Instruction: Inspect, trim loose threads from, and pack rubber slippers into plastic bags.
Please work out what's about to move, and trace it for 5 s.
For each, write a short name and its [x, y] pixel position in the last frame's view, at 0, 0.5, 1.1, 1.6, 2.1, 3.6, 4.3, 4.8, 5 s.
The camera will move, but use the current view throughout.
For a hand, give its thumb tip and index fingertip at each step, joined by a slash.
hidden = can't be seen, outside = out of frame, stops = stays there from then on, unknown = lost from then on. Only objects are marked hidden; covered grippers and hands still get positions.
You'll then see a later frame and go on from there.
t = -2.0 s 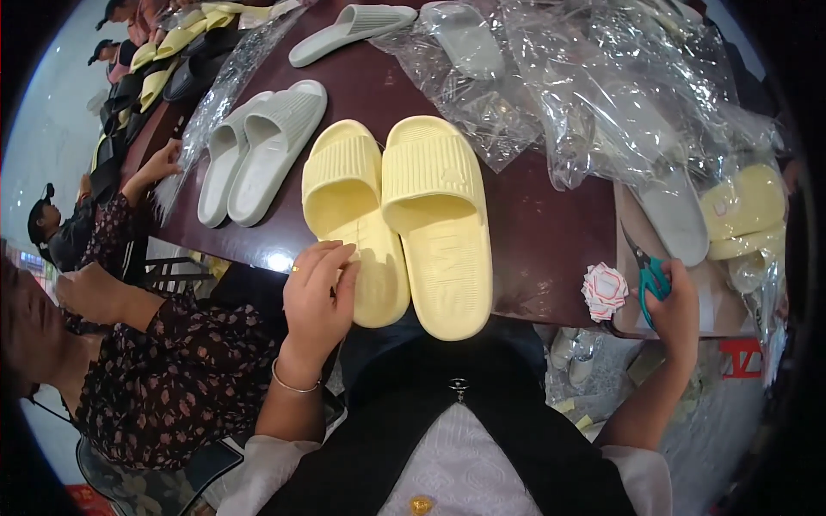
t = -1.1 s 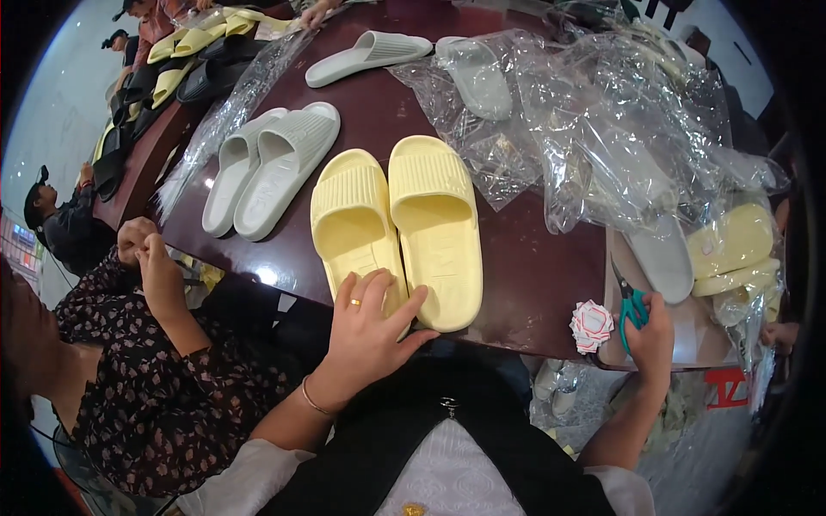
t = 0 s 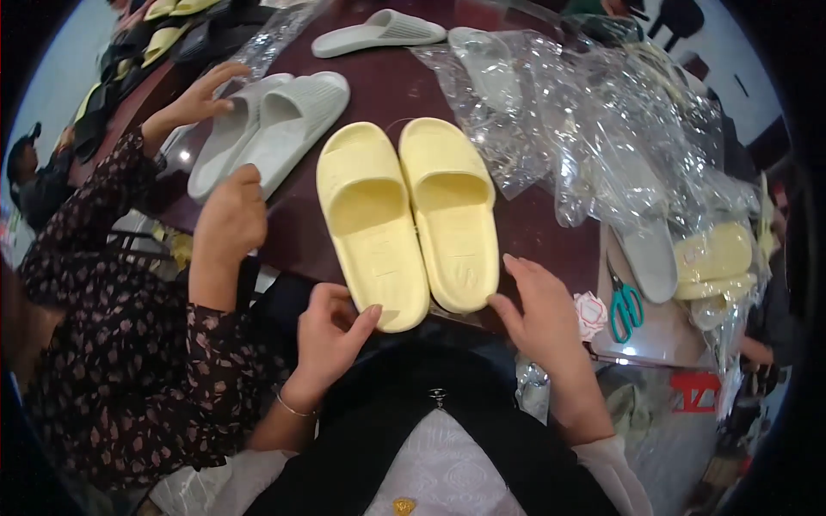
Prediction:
teal-handled scissors: [623, 303] [613, 302] [632, 323] [620, 323] [614, 334] hidden [627, 305] stops
yellow slipper: [372, 226] [355, 227] [336, 212] [219, 80] [219, 80] hidden hidden hidden hidden
bunch of clear plastic bags: [555, 123] [555, 123] [555, 123] [555, 123] [555, 123] [518, 86] [553, 105] [500, 87] [469, 93]
left hand: [360, 306]/[347, 299] [416, 254]/[409, 234] [400, 271]/[398, 243] [366, 250]/[362, 221] [539, 237]/[582, 220] [473, 152]/[485, 136] [486, 145]/[484, 146] [437, 138]/[438, 132] [424, 144]/[429, 137]
right hand: [503, 294]/[519, 257] [621, 319]/[629, 305] [630, 342]/[649, 320] [614, 337]/[637, 313] [607, 355]/[627, 329] [500, 155]/[497, 119] [582, 168]/[569, 141] [485, 178]/[489, 142] [475, 214]/[467, 163]

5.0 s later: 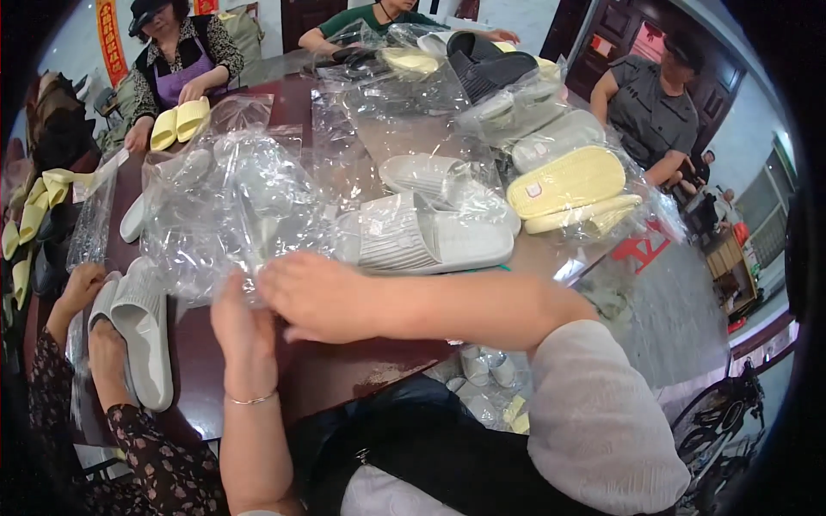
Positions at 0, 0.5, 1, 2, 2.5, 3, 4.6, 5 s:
bunch of clear plastic bags: [239, 213] [207, 238] [206, 222] [202, 228] [177, 252] [145, 253] [184, 246] [166, 243]
yellow slipper with sticker: [565, 182] [565, 182] [565, 182] [529, 151] [258, 102] [346, 97] stops
yellow slipper with sticker: [583, 214] [583, 214] [583, 214] [582, 187] [335, 85] [366, 152] stops
clear plastic bag: [594, 206] [594, 206] [594, 206] [563, 168] [303, 119] [298, 201] [209, 29] [255, 162]
left hand: [234, 275]/[237, 265] [181, 301]/[193, 288] [186, 294]/[200, 269] [171, 297]/[174, 279] [179, 304]/[173, 289] [167, 310]/[158, 297] [180, 300]/[182, 283] [182, 294]/[191, 270]
right hand: [301, 306]/[267, 272] [404, 96]/[386, 87] [266, 291]/[227, 258] [524, 187]/[513, 167] [359, 104]/[350, 68] [319, 98]/[323, 100] [135, 58]/[120, 55] [238, 285]/[210, 290]

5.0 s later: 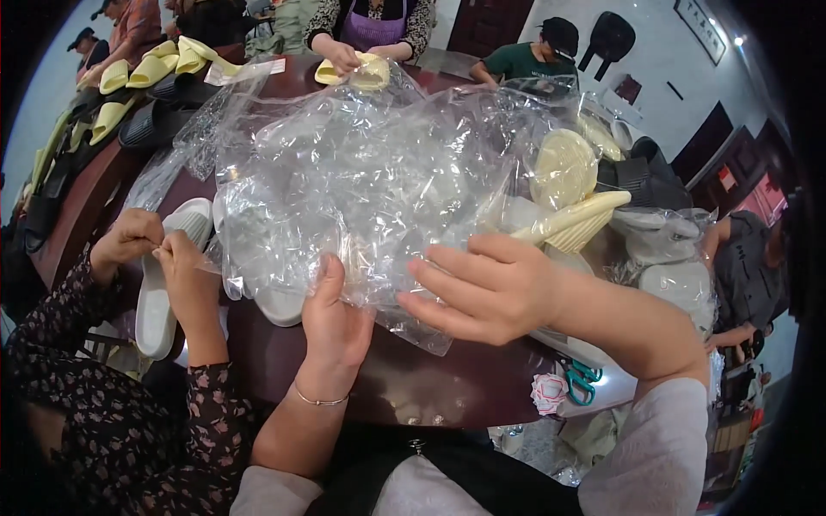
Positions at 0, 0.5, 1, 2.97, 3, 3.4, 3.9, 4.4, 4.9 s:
teal-handled scissors: [577, 379] [577, 379] [577, 379] [577, 379] [577, 379] [577, 379] [577, 379] [566, 360] [573, 331]
bunch of clear plastic bags: [355, 200] [351, 193] [336, 188] [752, 244] [745, 246] [729, 270] [724, 303] stops
clear plastic bag: [478, 174] [415, 186] [392, 169] [745, 236] [738, 238] [721, 265] [723, 258] hidden hidden
left hand: [331, 254]/[349, 233] [335, 253]/[342, 236] [333, 260]/[340, 240] [442, 386]/[451, 364] [441, 384]/[449, 362] [437, 382]/[443, 361] [533, 316]/[526, 294] [455, 355]/[452, 323] [455, 357]/[465, 335]
right hand: [440, 297]/[412, 289] [440, 336]/[413, 333] [380, 287]/[354, 247] [747, 270]/[745, 261] [739, 275]/[736, 266] [726, 300]/[725, 287] [731, 302]/[729, 298] [569, 380]/[572, 354] [572, 352]/[581, 326]

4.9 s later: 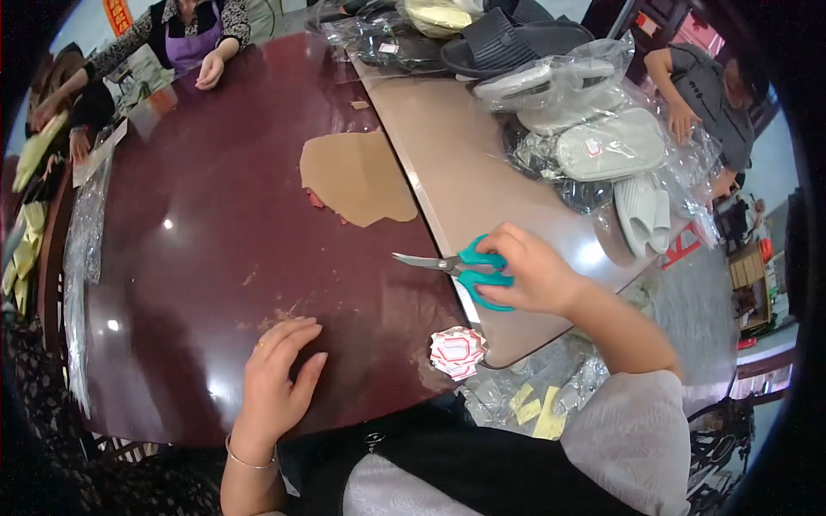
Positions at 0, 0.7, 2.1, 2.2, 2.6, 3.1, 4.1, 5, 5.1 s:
teal-handled scissors: [467, 267] [513, 77] hidden hidden [596, 20] [452, 58] [515, 277] [545, 299] [516, 302]
white slipper: [520, 86] hidden [401, 199] [400, 199] [317, 175] [360, 254] [375, 261] [384, 263] [382, 261]
clear plastic bag: [555, 75] [555, 75] hidden hidden [378, 68] [242, 143] [184, 267] stops
left hand: [317, 359]/[314, 333] [337, 366]/[338, 341] [375, 271]/[345, 185] [368, 270]/[365, 197] [293, 252]/[289, 205] [326, 316]/[303, 284] [429, 316]/[425, 312] [401, 313]/[402, 310] [401, 317]/[406, 314]
right hand: [485, 288]/[485, 251] [533, 111]/[532, 72] unknown

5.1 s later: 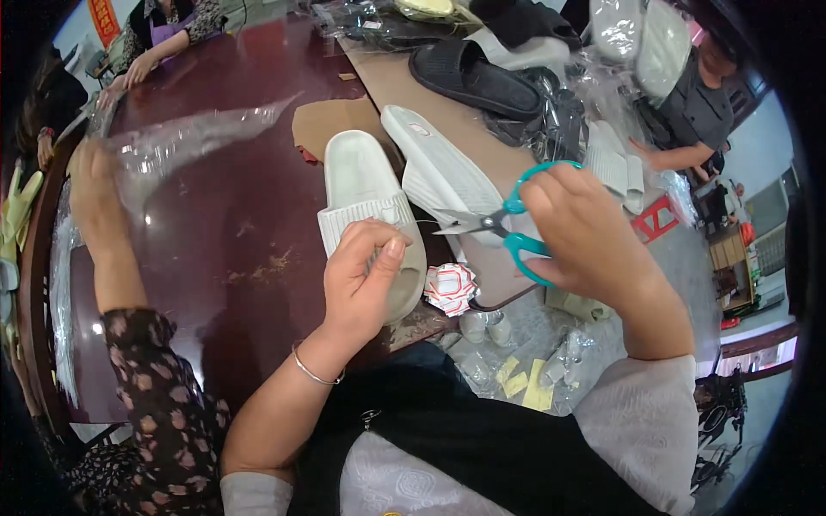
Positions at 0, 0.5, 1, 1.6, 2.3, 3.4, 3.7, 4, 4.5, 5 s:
teal-handled scissors: [506, 222] [487, 237] [526, 265] [603, 196] [623, 253] [674, 246] [640, 181] [633, 209] [635, 210] [461, 75]
white slipper: [370, 222] [80, 341] stops
white slipper: [441, 170] [441, 170] [441, 170] [415, 150] [416, 125] [353, 133] [325, 137] [211, 197] [109, 336] [109, 336]
clear plastic bag: [639, 45] [639, 45] [639, 45] [639, 45] [639, 45] [639, 152] [621, 121] [594, 132] [620, 128] [763, 171]
left hand: [398, 244]/[402, 245] [422, 168]/[421, 174] [395, 277]/[397, 261] [425, 236]/[420, 222] [435, 354]/[448, 351] [431, 197]/[428, 140] [402, 203]/[395, 149] [299, 227]/[288, 178] [360, 296]/[358, 252] [364, 294]/[368, 270]
right hand: [535, 249]/[532, 200] [500, 258]/[509, 222] [495, 284]/[507, 245] [593, 197]/[617, 196] [613, 238]/[617, 251] [666, 210]/[666, 204] [634, 178]/[633, 175] [622, 203]/[626, 208] [613, 203]/[629, 203] [457, 89]/[476, 75]

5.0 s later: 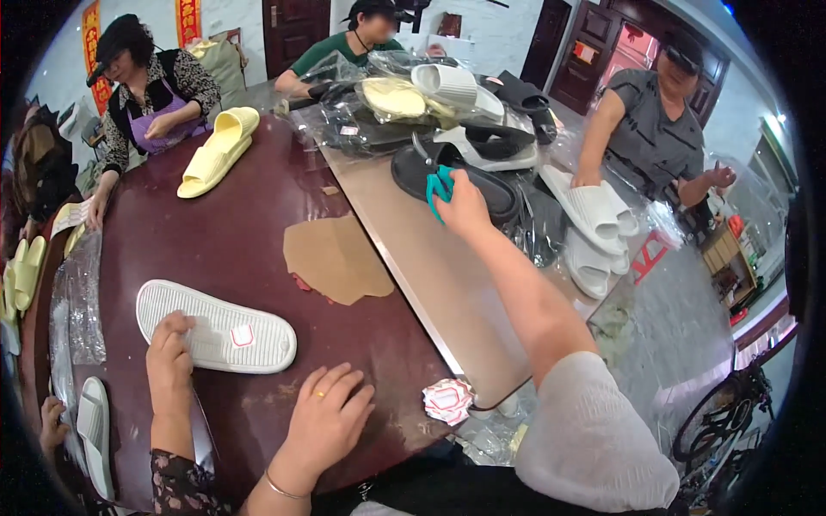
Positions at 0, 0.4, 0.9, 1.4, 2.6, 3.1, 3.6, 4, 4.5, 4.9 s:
teal-handled scissors: [436, 181] [418, 157] [343, 322] [393, 275] [620, 225] [542, 304] [497, 327] [510, 320] [479, 314] [459, 319]
black slipper: [452, 184] [413, 172] [305, 369] [316, 375] [294, 397] [294, 397] [294, 397] [245, 367] [233, 413] [260, 415]
black slipper: [497, 139] [476, 130] [318, 269] [318, 269] [318, 269] [318, 269] [319, 261] [297, 296] [326, 359] [326, 359]
left hand: [369, 410]/[370, 391] [364, 410]/[365, 388] [294, 363]/[271, 329] [262, 332]/[245, 308] [358, 300]/[352, 302] [342, 308]/[337, 285] [341, 299]/[348, 275] [277, 325]/[278, 324] [260, 406]/[249, 389] [300, 381]/[273, 367]
right hand: [434, 196]/[450, 178] [411, 177]/[429, 156] [345, 351]/[342, 308] [414, 295]/[400, 254] [596, 217]/[592, 205] [538, 319]/[546, 293] [496, 348]/[503, 323] [505, 344]/[511, 321] [472, 336]/[476, 314] [451, 336]/[459, 312]

